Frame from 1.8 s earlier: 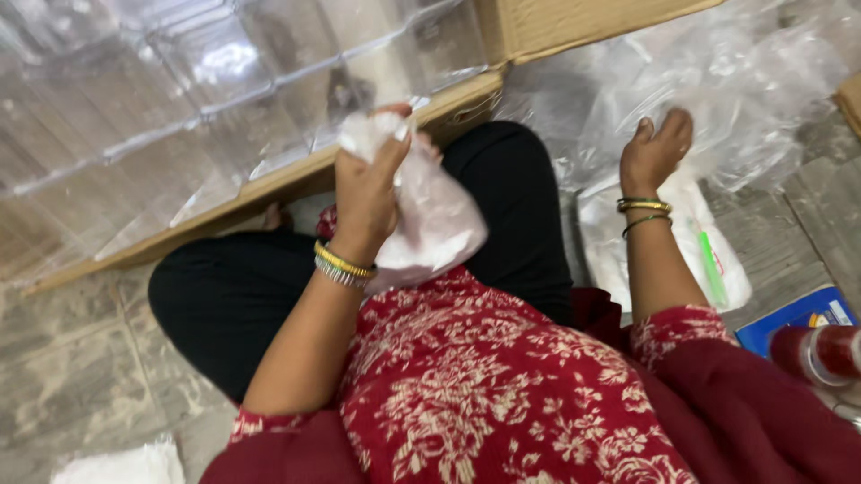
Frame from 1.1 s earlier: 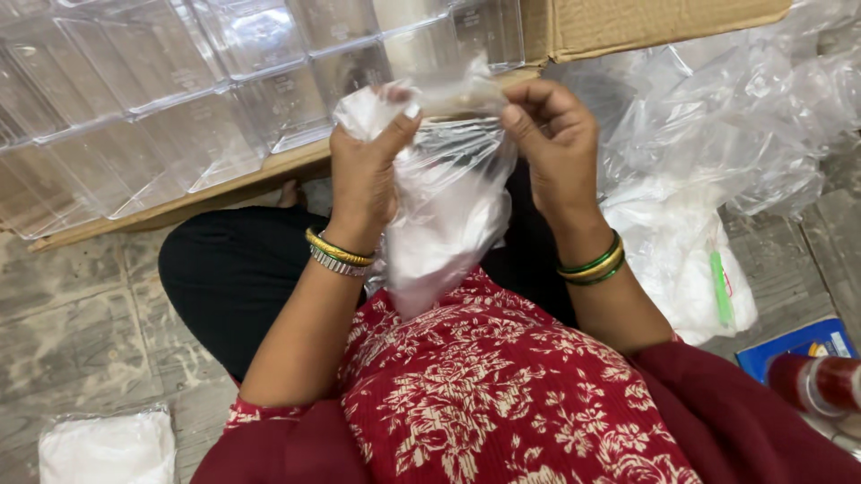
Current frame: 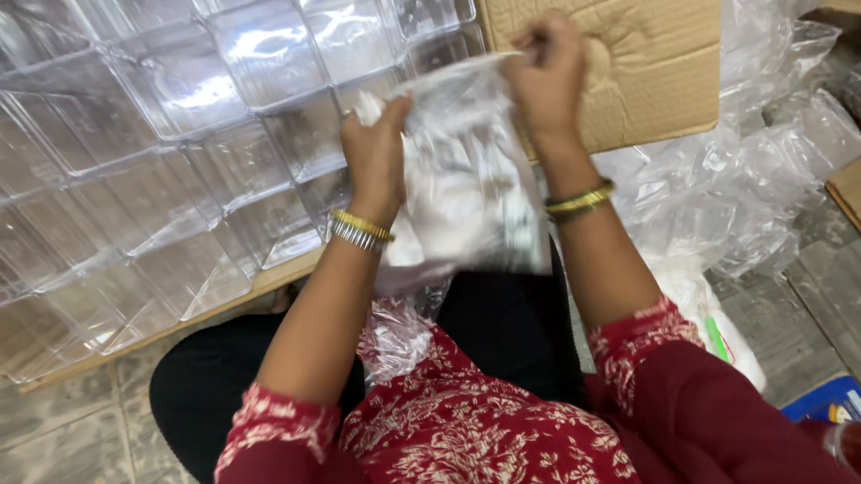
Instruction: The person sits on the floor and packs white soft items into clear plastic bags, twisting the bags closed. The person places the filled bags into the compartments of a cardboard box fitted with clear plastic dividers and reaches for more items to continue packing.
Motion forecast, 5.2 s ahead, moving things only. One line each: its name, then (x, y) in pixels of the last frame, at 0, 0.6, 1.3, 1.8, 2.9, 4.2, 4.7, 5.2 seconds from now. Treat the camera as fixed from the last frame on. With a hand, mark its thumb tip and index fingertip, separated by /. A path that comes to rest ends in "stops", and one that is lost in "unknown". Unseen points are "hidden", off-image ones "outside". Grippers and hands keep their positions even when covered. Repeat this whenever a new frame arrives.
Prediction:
bundle of plastic bags: (428, 215) (425, 221) (392, 316) (401, 281) (393, 308) (312, 195) (381, 319) (394, 332)
clear plastic bag: (471, 161) (440, 154) (478, 339) (716, 221) hidden hidden hidden hidden
clear plastic container: hidden (439, 101) (482, 379) (678, 207) (632, 233) hidden hidden hidden
clear plastic bag: hidden hidden hidden hidden (397, 274) (294, 136) (425, 286) (517, 283)
clear plastic container: hidden hidden hidden hidden hidden (259, 60) (439, 310) (521, 301)
left hand: (403, 105)/(401, 114) (386, 96)/(394, 108) (429, 225)/(425, 224) (381, 226)/(372, 185) (361, 231)/(349, 224) (239, 55)/(246, 83) (374, 227)/(391, 233) (414, 253)/(400, 250)
right hand: (507, 49)/(518, 25) (489, 87)/(487, 90) (470, 299)/(434, 290) (755, 234)/(788, 261) (421, 211)/(418, 199) (356, 65)/(329, 41) (430, 218)/(402, 205) (545, 244)/(524, 225)

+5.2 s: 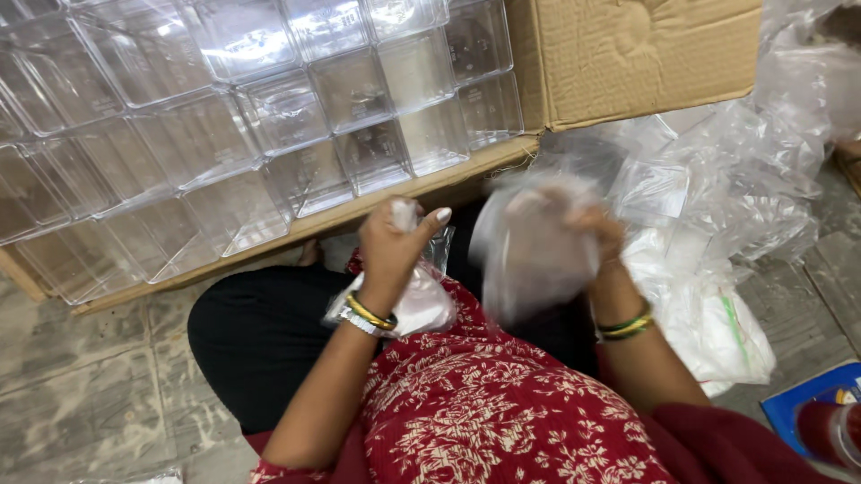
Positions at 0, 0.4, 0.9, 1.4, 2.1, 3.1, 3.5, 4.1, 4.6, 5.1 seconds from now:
bundle of plastic bags: (414, 289) (416, 274) (408, 268) (393, 272) (383, 279) (318, 199) (389, 278) (411, 266) (419, 246) (430, 256)
clear plastic bag: (535, 245) (704, 183) (695, 166) hidden hidden hidden hidden hidden hidden hidden
clear plastic container: (538, 262) (676, 189) (675, 186) hidden hidden hidden hidden hidden hidden hidden
clear plastic bag: hidden hidden hidden (414, 219) (403, 215) (314, 131) (445, 246) (679, 198) (711, 217) (720, 235)
clear plastic container: hidden hidden hidden hidden hidden (293, 59) (445, 254) (650, 218) (689, 229) (704, 245)
left hand: (437, 214)/(423, 211) (409, 210)/(411, 191) (408, 209)/(391, 203) (386, 210)/(379, 210) (322, 168)/(344, 180) (234, 85)/(233, 86) (368, 189)/(377, 196) (402, 213)/(378, 175) (395, 173)/(382, 157) (410, 184)/(401, 167)
right hand: (562, 210)/(541, 194) (730, 187)/(768, 203) (545, 170)/(551, 167) (437, 211)/(432, 195) (424, 100)/(410, 121) (347, 49)/(336, 33) (433, 200)/(417, 211) (700, 200)/(691, 211) (705, 229)/(742, 215) (453, 223)/(459, 195)

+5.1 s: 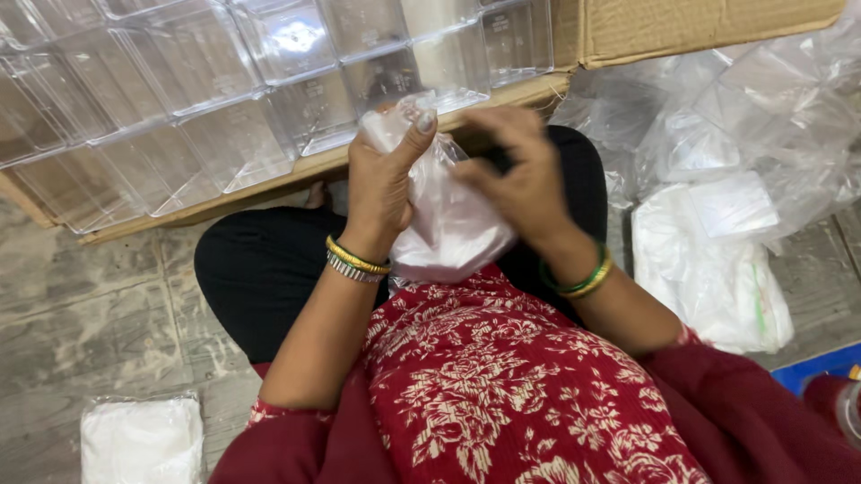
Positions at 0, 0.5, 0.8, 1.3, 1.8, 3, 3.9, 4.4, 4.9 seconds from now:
bundle of plastic bags: (441, 202) (441, 212) (430, 163) (416, 98) (413, 104) (439, 127) (464, 268) (459, 249) (440, 210)
clear plastic bag: hidden (461, 177) (449, 125) (479, 37) outside (461, 34) (510, 212) (594, 244) (783, 129)
clear plastic container: hidden hidden hidden hidden hidden outside (513, 233) (617, 270) (755, 121)
left hand: (423, 120)/(414, 102) (417, 130)/(406, 121) (398, 67)/(394, 61) outside outside outside (482, 150)/(485, 154) (482, 137)/(459, 165) (402, 142)/(410, 117)
right hand: (468, 167)/(477, 136) (459, 99)/(463, 83) (487, 78)/(480, 75) outside outside outside (575, 136)/(571, 139) (611, 221)/(607, 203) (828, 140)/outside

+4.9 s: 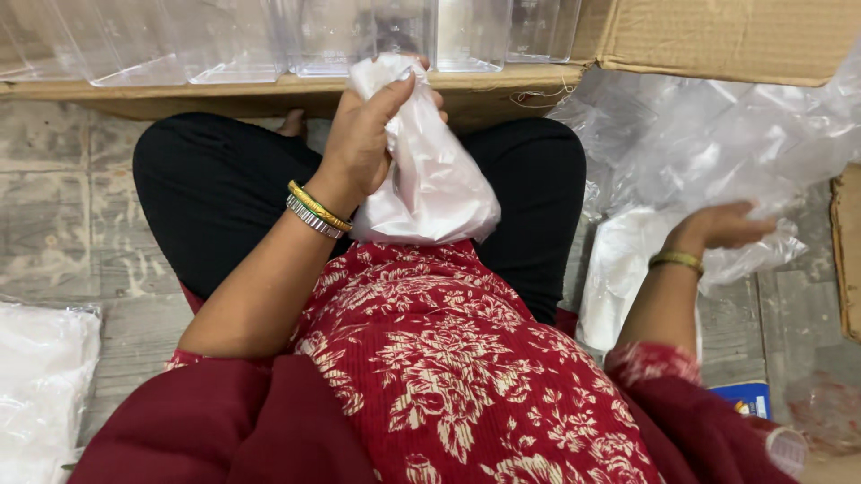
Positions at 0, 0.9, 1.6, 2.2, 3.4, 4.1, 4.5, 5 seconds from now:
bundle of plastic bags: (428, 168) (363, 166) (355, 179) (325, 134) (383, 213) (409, 194) (409, 189) (388, 194)
clear plastic bag: hidden (375, 126) (352, 125) (351, 72) (482, 241) (712, 202) (727, 207) hidden
clear plastic container: hidden hidden hidden outside (487, 257) (702, 192) (716, 197) hidden
left hand: (408, 85)/(420, 63) (347, 103)/(325, 52) (310, 70)/(324, 88) (294, 20)/(284, 25) (445, 133)/(436, 134) (422, 145)/(427, 120) (430, 132)/(412, 119) (397, 128)/(389, 117)
right hand: (766, 199)/(790, 212) (414, 102)/(427, 90) (408, 82)/(408, 126) outside (479, 204)/(455, 185) (712, 203)/(731, 224) (572, 139)/(580, 140) (449, 145)/(453, 130)

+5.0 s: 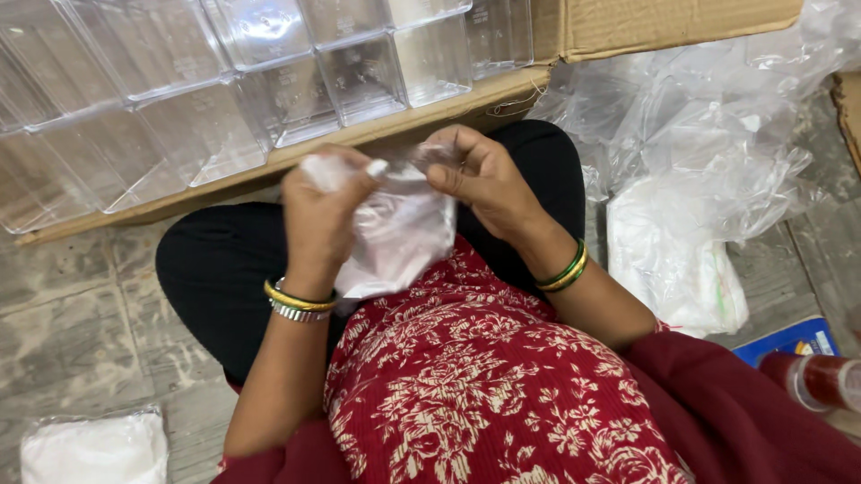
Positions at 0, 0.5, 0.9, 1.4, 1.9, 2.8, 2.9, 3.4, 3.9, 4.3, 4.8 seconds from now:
bundle of plastic bags: (387, 235) (406, 206) (420, 176) (407, 95) (424, 114) (418, 259) (419, 260) (429, 226) (424, 235) (351, 235) (363, 234)
clear plastic bag: (417, 202) (424, 166) (454, 149) (429, 3) (444, 20) (499, 238) (503, 243) (721, 148) (738, 140) hidden hidden
clear plastic container: hidden hidden hidden hidden outside (501, 258) (503, 270) (706, 141) hidden hidden hidden
clear plastic container: hidden hidden hidden hidden hidden (497, 65) (497, 65) (497, 65) (497, 65) (447, 90) (383, 64)
left hand: (380, 172)/(370, 163) (368, 108)/(381, 128) (398, 65)/(405, 91) outside outside (457, 166)/(455, 186) (454, 156)/(452, 180) (419, 164)/(404, 132) (406, 173)/(403, 144) (318, 172)/(304, 159) (345, 175)/(329, 166)
right hand: (434, 174)/(434, 159) (451, 119)/(447, 127) (472, 93)/(460, 94) outside outside (492, 210)/(476, 203) (505, 242)/(495, 234) (718, 140)/(766, 143) (606, 96)/(698, 49) (465, 122)/(455, 50) (379, 53)/(395, 17)

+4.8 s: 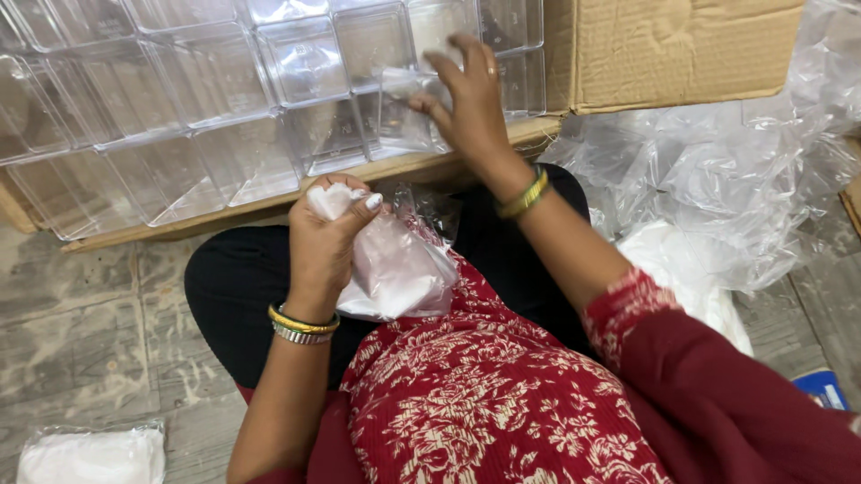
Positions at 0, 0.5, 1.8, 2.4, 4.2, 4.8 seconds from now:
bundle of plastic bags: (387, 258) (401, 260) (394, 194) (408, 260) (369, 259) (392, 251)
clear plastic bag: hidden (431, 216) (426, 157) (503, 232) hidden hidden
clear plastic container: hidden hidden (393, 113) (511, 245) hidden hidden
left hand: (376, 203)/(361, 194) (396, 190)/(388, 182) (352, 101)/(346, 103) (432, 159)/(435, 159) (333, 192)/(326, 177) (374, 174)/(364, 163)
right hand: (411, 97)/(427, 68) (456, 186)/(449, 166) (425, 84)/(416, 83) (478, 227)/(450, 205) unknown

